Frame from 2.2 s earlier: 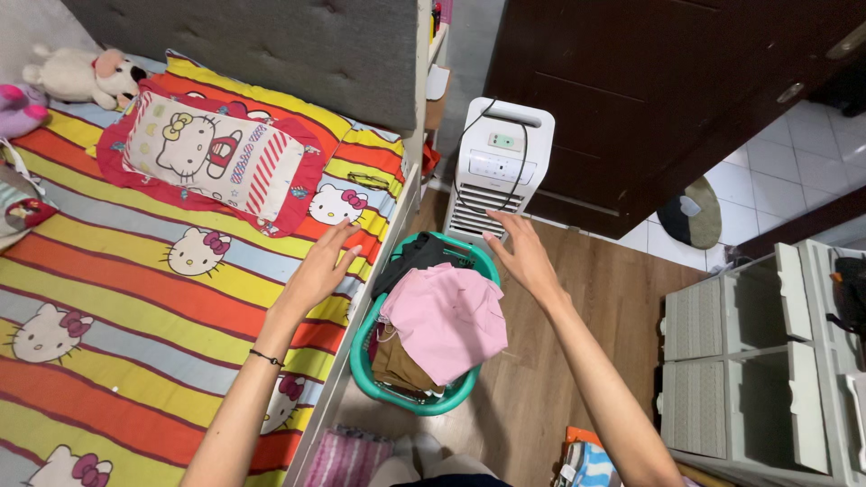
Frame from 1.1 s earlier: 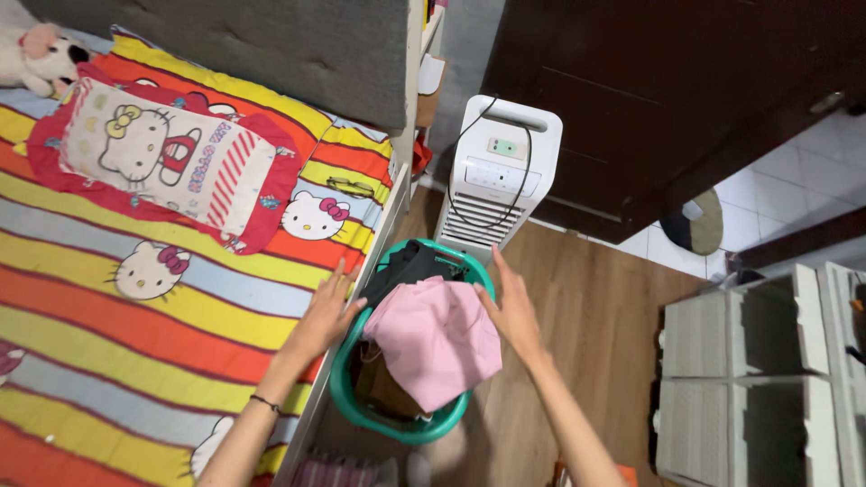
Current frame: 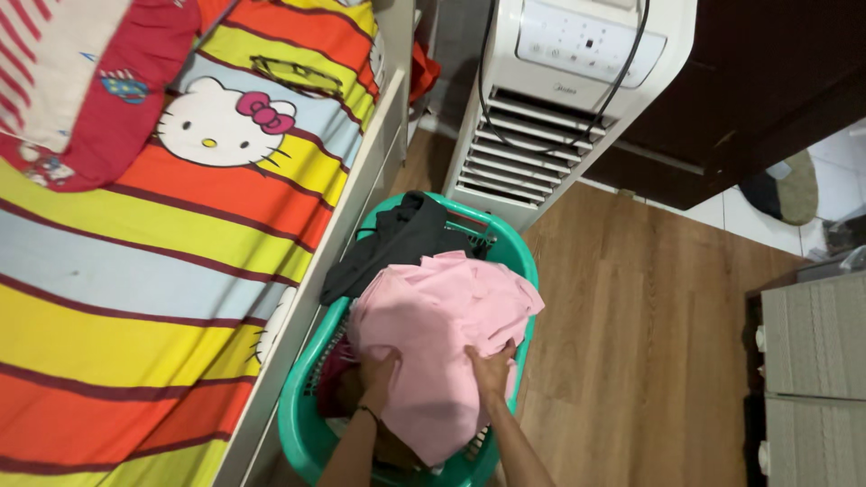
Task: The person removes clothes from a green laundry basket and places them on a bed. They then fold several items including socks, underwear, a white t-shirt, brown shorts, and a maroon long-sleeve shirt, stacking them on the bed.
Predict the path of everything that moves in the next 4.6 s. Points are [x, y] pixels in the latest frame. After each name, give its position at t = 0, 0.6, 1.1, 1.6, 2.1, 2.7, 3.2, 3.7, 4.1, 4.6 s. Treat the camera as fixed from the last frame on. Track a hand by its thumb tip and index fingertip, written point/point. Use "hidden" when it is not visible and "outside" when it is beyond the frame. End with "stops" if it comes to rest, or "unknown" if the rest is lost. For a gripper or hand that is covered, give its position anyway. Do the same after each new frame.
pink shirt and brown shorts bundle: [440, 349] [379, 274] outside [43, 337] outside stops
black polka-dot garment: hidden [479, 373] [85, 341] [212, 316] stops
bundle of white printed and dark clothes: hidden hidden outside outside outside [432, 388] [438, 390] outside outside outside
peach sock with black sole: hidden hidden hidden hidden hidden [429, 452] [418, 480] outside outside outside
left hand: [403, 355]/[371, 348] [285, 307]/[271, 285] unknown
right hand: [467, 345]/[512, 338] [402, 346]/[385, 341] outside [0, 342]/[52, 288] [365, 336]/[400, 293] [445, 361]/[495, 331] [485, 378]/[476, 377] [172, 323]/[205, 280] outside [149, 376]/[223, 303]

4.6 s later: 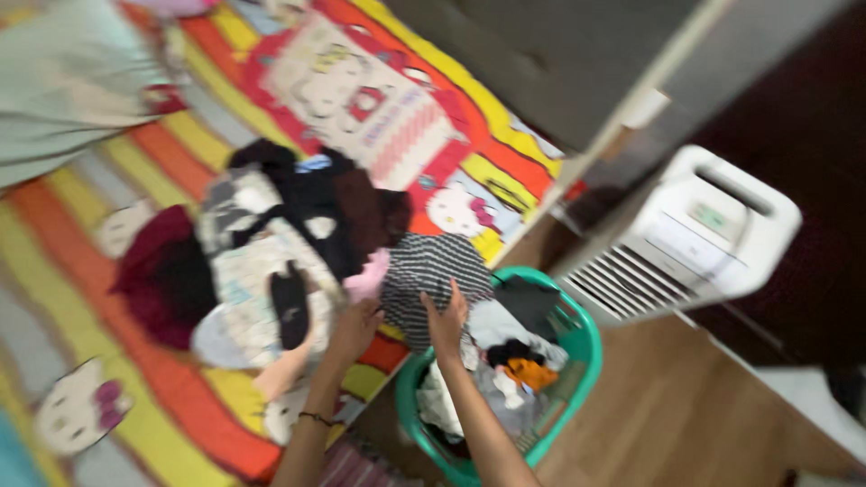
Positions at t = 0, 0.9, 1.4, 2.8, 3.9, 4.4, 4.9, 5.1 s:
black polka-dot garment: [433, 281] [433, 281] [433, 281] [425, 200] [380, 202] stops
bundle of orange, gray and black clothes: [517, 365] [516, 356] [507, 359] [273, 194] [279, 211] stops
bundle of maroon, blue-print and white clothes: hidden [479, 396] [479, 396] [479, 396] [479, 396] [485, 388] [490, 396] [510, 376]
left hand: [376, 314]/[374, 302] [499, 360]/[489, 318] [496, 362]/[480, 332] [280, 246]/[231, 217] [478, 393]/[478, 383] [465, 397]/[459, 395] [480, 408]/[478, 410] [497, 390]/[495, 393]
right hand: [422, 298]/[455, 281] [515, 369]/[551, 375] [519, 371]/[521, 363] [289, 241]/[326, 188] [513, 397]/[537, 390] [518, 368]/[552, 360] [518, 371]/[508, 375] [552, 364]/[536, 357]

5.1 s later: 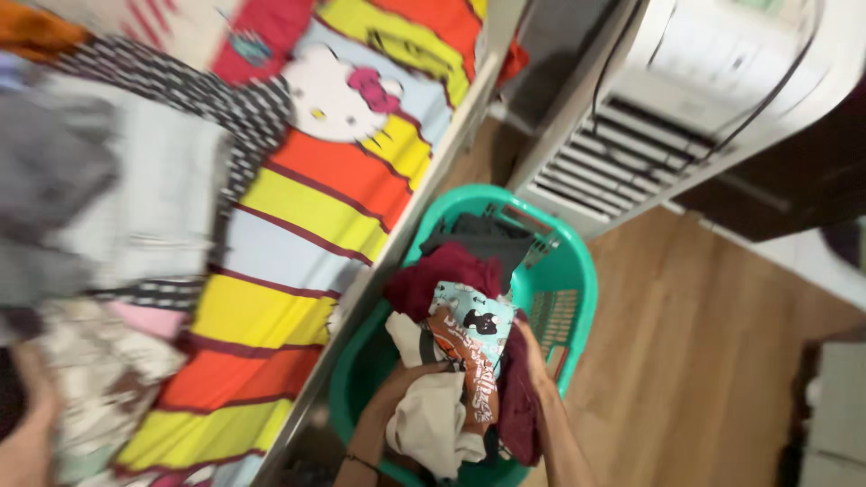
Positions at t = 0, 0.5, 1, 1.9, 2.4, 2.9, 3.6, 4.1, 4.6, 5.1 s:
dark gray and brown clothes bundle: [484, 241] [484, 241] [484, 241] [484, 241] [484, 241] [468, 287] [462, 310] [472, 327] [506, 293] [56, 33]
peach sock with black sole: [485, 325] [485, 325] [485, 325] [485, 325] [485, 325] [485, 325] [498, 336] [498, 352] [496, 405] hidden
left hand: [443, 378]/[443, 380] outside/[16, 250] outside [32, 215]/outside [423, 351]/[420, 332] [453, 378]/[420, 341] [444, 351]/[428, 333] [435, 362]/[426, 344] [404, 323]/[397, 273] unknown

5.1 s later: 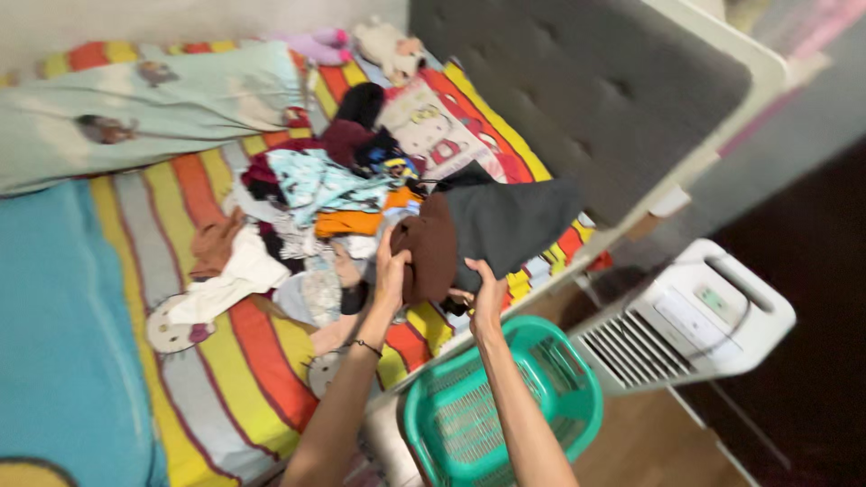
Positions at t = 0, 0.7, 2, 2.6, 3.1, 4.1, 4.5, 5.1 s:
bundle of white printed and dark clothes: [314, 291] [314, 291] [314, 291] [314, 291] [314, 291] [352, 312] [335, 312] [288, 297]
bundle of orange, gray and black clothes: [359, 227] [359, 227] [359, 227] [359, 227] [359, 227] [406, 249] [400, 247] [369, 255]
dark gray and brown clothes bundle: [480, 233] [323, 180] [313, 176] stops
peach sock with black sole: [341, 318] [341, 318] [341, 318] [341, 318] [341, 318] [341, 318] [341, 318] [278, 325]
peach sock with black sole: [460, 298] [349, 225] [352, 201] [347, 219] stops
left hand: [408, 256]/[403, 223] [317, 209]/[302, 197] [279, 230]/[264, 210] [236, 256]/[214, 226] [308, 256]/[297, 232] [323, 298]/[306, 290] [325, 287]/[320, 293] [261, 297]/[263, 296]
right hand: [474, 260]/[479, 255] [358, 209]/[360, 214] [308, 215]/[332, 186] [279, 245]/[313, 213] [328, 268]/[358, 223] [385, 243]/[386, 255] [384, 243]/[383, 251] [308, 310]/[289, 321]

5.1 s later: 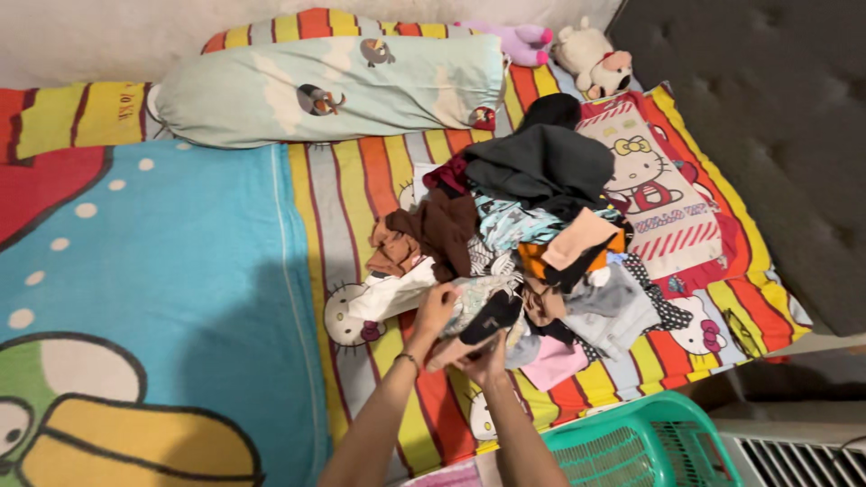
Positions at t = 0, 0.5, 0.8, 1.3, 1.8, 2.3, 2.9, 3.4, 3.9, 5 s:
bundle of white printed and dark clothes: [480, 300] [479, 251] [491, 269] [616, 170] [612, 191] stops
bundle of orange, gray and black clothes: [595, 284] [595, 284] [595, 284] [612, 259] [594, 279] stops
bundle of maroon, blue-print and white clothes: [494, 223] [494, 223] [494, 223] [517, 179] [530, 192] [517, 198] stops
dark gray and brown clothes bundle: [528, 173] [528, 173] [528, 173] [536, 127] [552, 145] stops
peach sock with black sole: [474, 331] [465, 254] [484, 292] [484, 292] [484, 292] [476, 300] [452, 272] [369, 298] [387, 332] [375, 318]
peach sock with black sole: [579, 241] [579, 241] [579, 241] [579, 241] [579, 241] [690, 233] [552, 208] [395, 263] [391, 308] [382, 295]
left hand: [456, 293]/[456, 292] [378, 295]/[338, 302] [440, 268]/[443, 274] [559, 180]/[550, 177] [556, 190]/[546, 182] [473, 296]/[466, 296] [438, 277]/[417, 271] [399, 306]/[388, 284] [397, 314]/[386, 290] [371, 263]/[344, 237]
right hand: [497, 319]/[469, 322] [487, 260]/[494, 262] [486, 267]/[493, 273] [592, 188]/[594, 188] [635, 232]/[627, 226] [680, 242]/[669, 244] [527, 219]/[524, 216] [379, 284]/[394, 263] [400, 295]/[393, 297] [384, 287]/[382, 285]

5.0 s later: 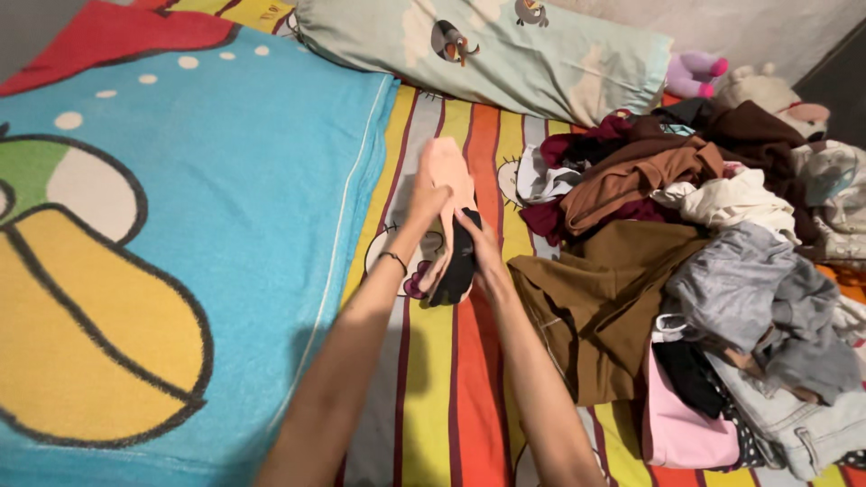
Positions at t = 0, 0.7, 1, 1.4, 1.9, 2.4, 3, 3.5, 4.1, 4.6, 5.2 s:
peach sock with black sole: [441, 223] [450, 174] [451, 184] [457, 163] [444, 160] [430, 164] [408, 167] [420, 120] [386, 276] stops
peach sock with black sole: [455, 216] [463, 183] [456, 187] [464, 167] [446, 163] [437, 158] [425, 158] [474, 149] [479, 243] [402, 229] [425, 254]
left hand: [447, 191]/[429, 142] [397, 133]/[391, 123] [415, 140]/[418, 140] [427, 155]/[409, 160] [441, 161]/[434, 165] [425, 144]/[428, 123] [418, 159]/[419, 143] [414, 98]/[426, 87] [421, 198]/[423, 203] [409, 220]/[405, 236] [443, 214]/[436, 202]
right hand: [459, 213]/[454, 218] [500, 194]/[484, 182] [485, 215]/[486, 209] [486, 182]/[501, 163] [454, 146]/[432, 172] [438, 151]/[429, 143] [439, 142]/[420, 144] [493, 152]/[480, 136] [502, 188]/[503, 176] [414, 271]/[409, 272] [412, 334]/[403, 310]

